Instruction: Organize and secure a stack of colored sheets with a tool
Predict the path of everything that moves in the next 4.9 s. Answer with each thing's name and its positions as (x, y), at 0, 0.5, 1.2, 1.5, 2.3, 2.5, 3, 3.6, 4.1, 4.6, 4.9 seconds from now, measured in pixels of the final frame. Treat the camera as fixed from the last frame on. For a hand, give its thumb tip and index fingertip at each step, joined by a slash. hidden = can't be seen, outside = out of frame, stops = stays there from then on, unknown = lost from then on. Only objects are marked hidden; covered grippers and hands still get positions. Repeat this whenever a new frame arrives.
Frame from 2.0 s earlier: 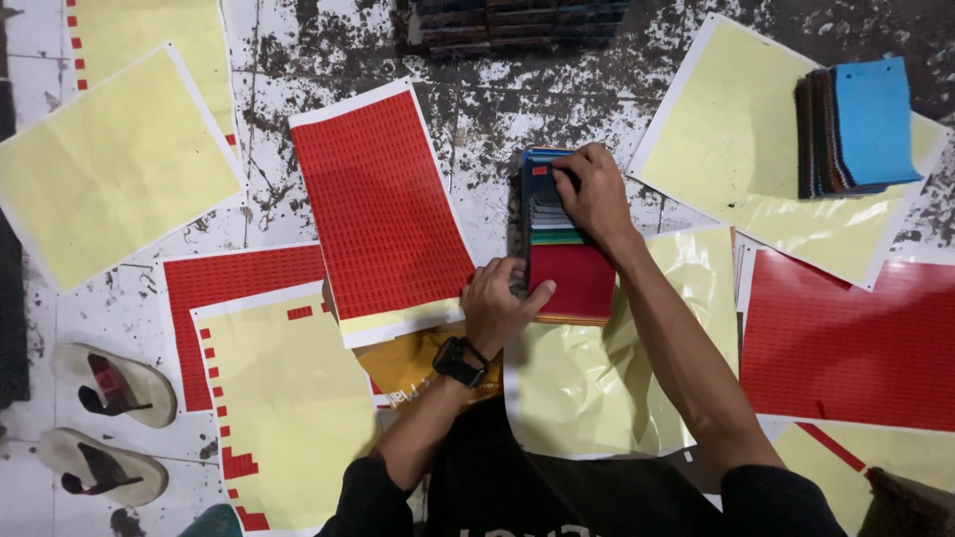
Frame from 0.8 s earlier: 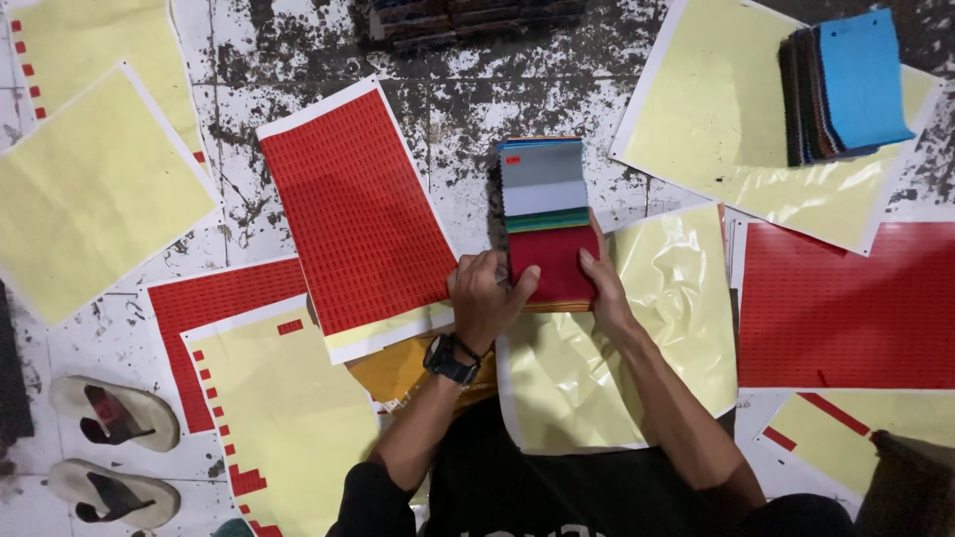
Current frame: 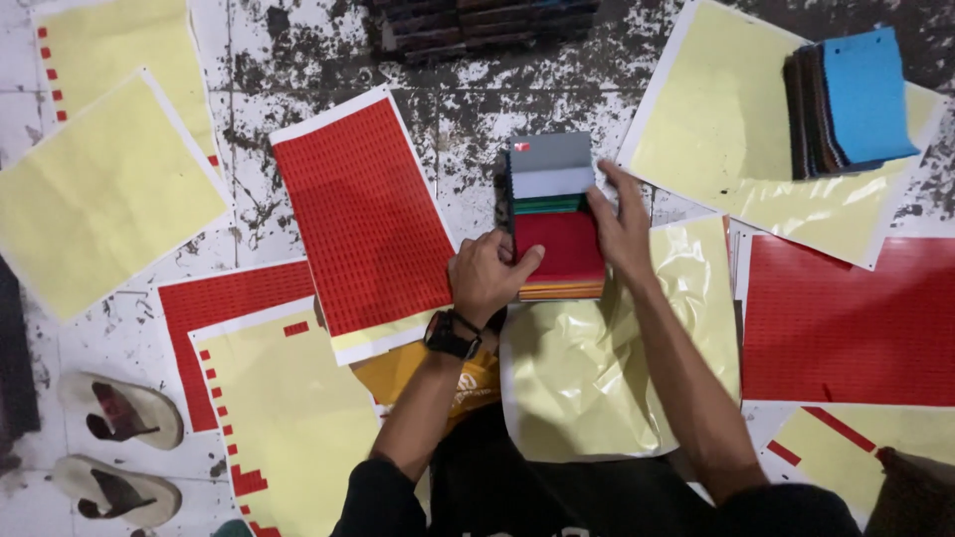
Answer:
left hand: (541, 255)/(511, 258) (540, 255)/(509, 250) (489, 198)/(485, 190) (499, 156)/(513, 138) (500, 164)/(508, 141) (504, 148)/(510, 128) (526, 152)/(524, 136) (493, 146)/(503, 133) (513, 156)/(527, 138) (517, 146)/(523, 138) (529, 145)/(528, 136)
right hand: (587, 190)/(599, 162) (548, 154)/(550, 124) (552, 166)/(551, 161) (549, 178)/(552, 179) (548, 189)/(560, 193) (554, 197)/(552, 189) (549, 163)/(543, 142) (541, 199)/(548, 195) (538, 172)/(539, 169) (538, 157)/(536, 159) (535, 154)/(534, 156)

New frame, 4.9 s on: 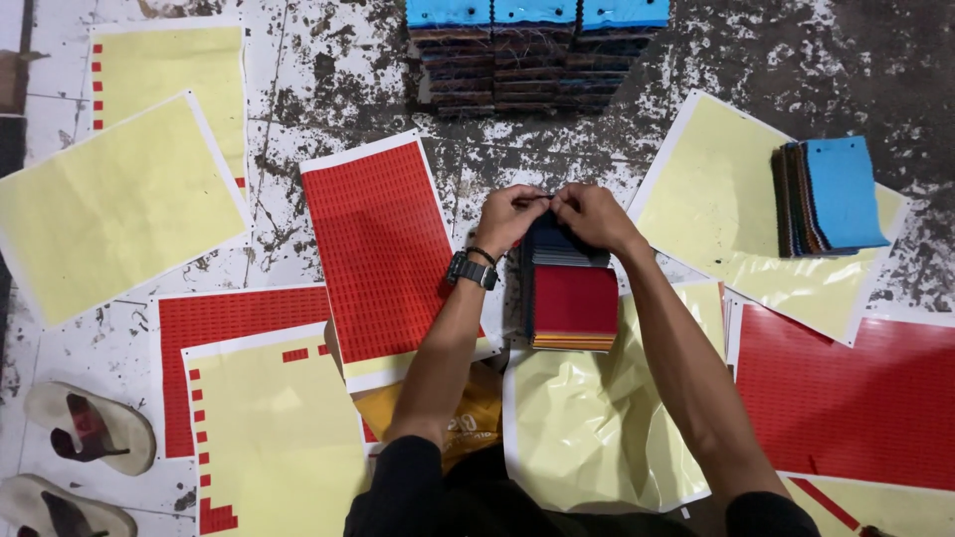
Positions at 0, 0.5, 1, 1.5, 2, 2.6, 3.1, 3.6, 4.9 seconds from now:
left hand: (548, 199)/(546, 191) (542, 197)/(543, 189) (525, 179)/(547, 176) (546, 179)/(550, 169) (541, 199)/(547, 193) (549, 201)/(548, 191) (536, 196)/(540, 187) (540, 172)/(563, 175) (541, 196)/(547, 190)
right hand: (553, 208)/(551, 209) (565, 204)/(567, 203) (558, 236)/(553, 225) (555, 226)/(552, 228) (557, 208)/(559, 213) (557, 210)/(563, 194) (563, 211)/(568, 207) (544, 237)/(540, 230) (558, 211)/(559, 211)

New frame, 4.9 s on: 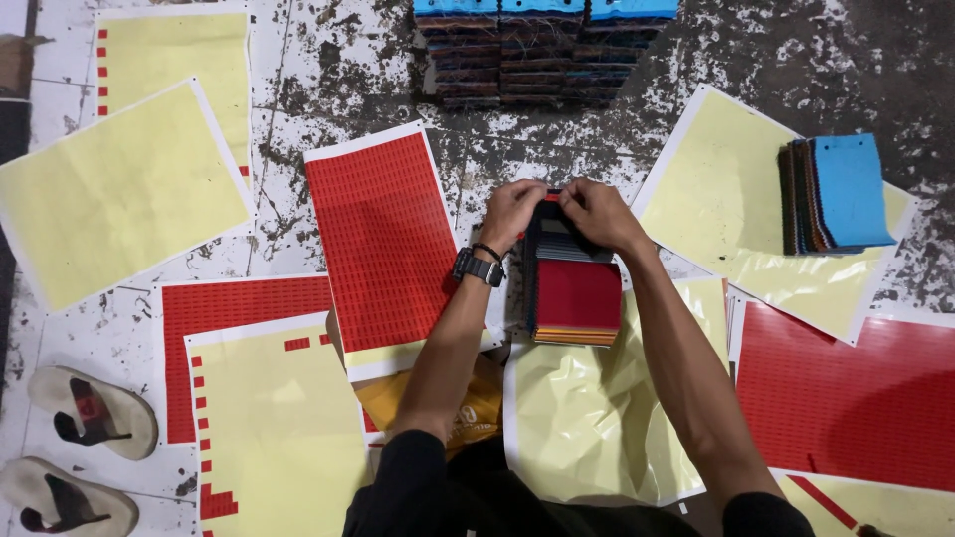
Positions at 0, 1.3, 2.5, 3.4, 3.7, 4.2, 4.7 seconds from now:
left hand: (543, 190)/(549, 184) (549, 162)/(579, 167) (549, 195)/(552, 178) (549, 200)/(555, 175) (546, 201)/(553, 177) (543, 213)/(556, 185) (567, 291)/(557, 210)
right hand: (560, 204)/(561, 205) (553, 238)/(548, 234) (564, 213)/(560, 211) (553, 213)/(555, 186) (558, 208)/(562, 193) (567, 223)/(571, 216) (579, 262)/(572, 216)

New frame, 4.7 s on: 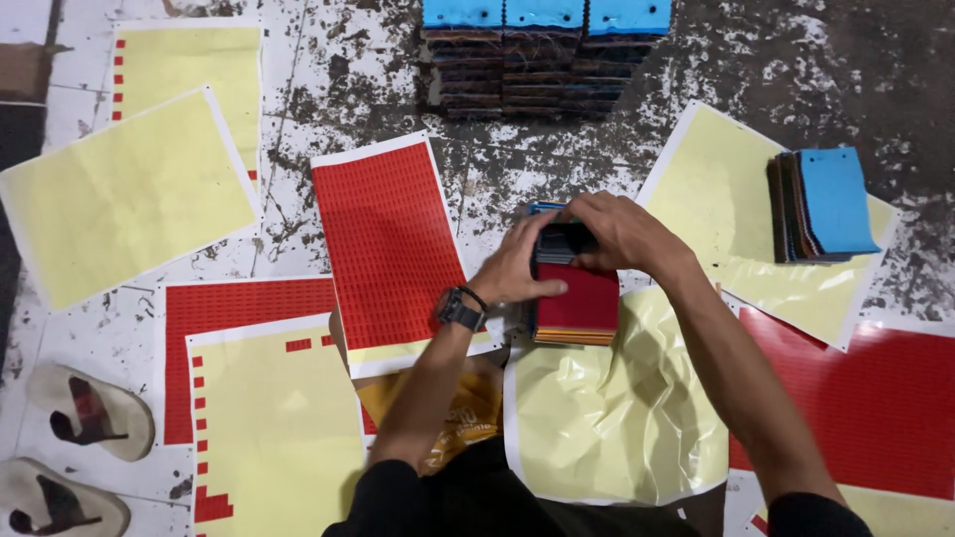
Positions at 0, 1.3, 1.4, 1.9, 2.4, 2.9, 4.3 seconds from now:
left hand: (565, 293)/(556, 216) (568, 285)/(541, 202) (568, 285)/(541, 203) (568, 285)/(537, 201) (563, 286)/(534, 204) (567, 281)/(531, 228) (569, 239)/(561, 197)
right hand: (577, 266)/(570, 221) (583, 246)/(550, 191) (582, 228)/(553, 184) (589, 213)/(567, 176) (580, 222)/(569, 185) (576, 206)/(565, 185) (578, 225)/(574, 205)

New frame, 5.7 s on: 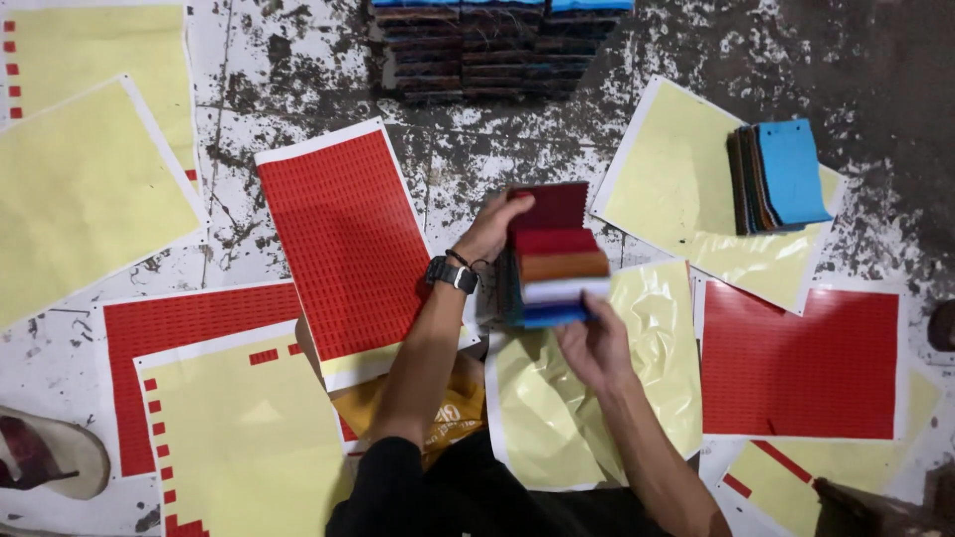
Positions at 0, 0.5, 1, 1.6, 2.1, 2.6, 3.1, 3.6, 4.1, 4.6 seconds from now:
multicolored fabric swatch stack with blue cover: (555, 254) (547, 245) (557, 259) (560, 251) (511, 89) outside outside outside outside outside
left hand: (534, 195)/(540, 187) (537, 189)/(524, 171) (551, 226)/(542, 170) (560, 286)/(514, 203) (478, 174)/(450, 151) outside outside outside outside (388, 21)/(346, 2)
right hand: (587, 289)/(576, 280) (569, 227)/(567, 207) (574, 237)/(578, 189) (559, 240)/(578, 212) (551, 29)/outside outside outside outside outside (613, 207)/(620, 196)

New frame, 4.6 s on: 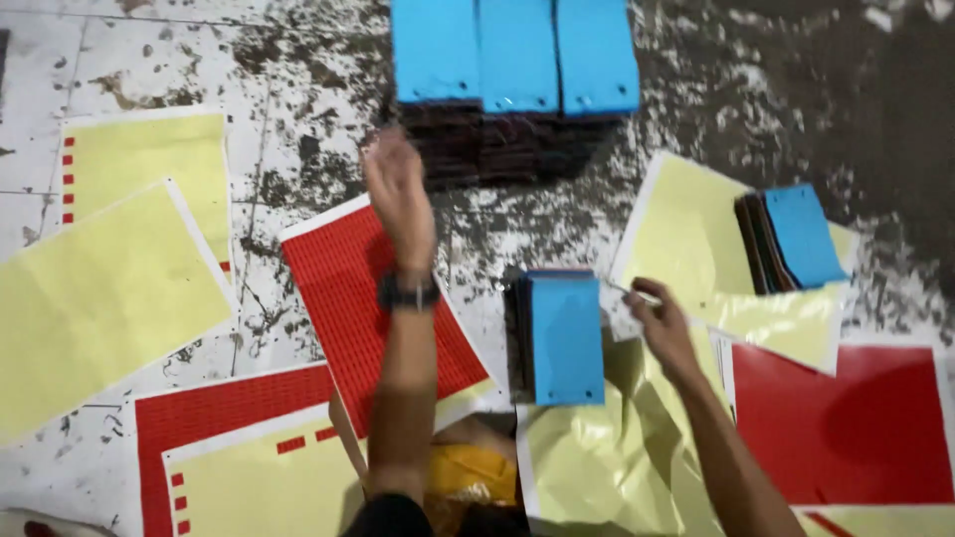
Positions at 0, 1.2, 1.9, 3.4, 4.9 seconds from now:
crinkled yellow backing sheet with red stickers: (627, 455) (627, 455) (605, 428) (575, 417) (585, 427)
left hand: (417, 151)/(379, 134) (686, 473)/(690, 445) (629, 525)/(674, 483) (706, 518)/(715, 508) (734, 534)/(738, 504)
right hand: (632, 292)/(637, 278) (672, 376)/(669, 358) (741, 508)/(764, 483) (709, 519)/(721, 508) (729, 534)/(739, 523)

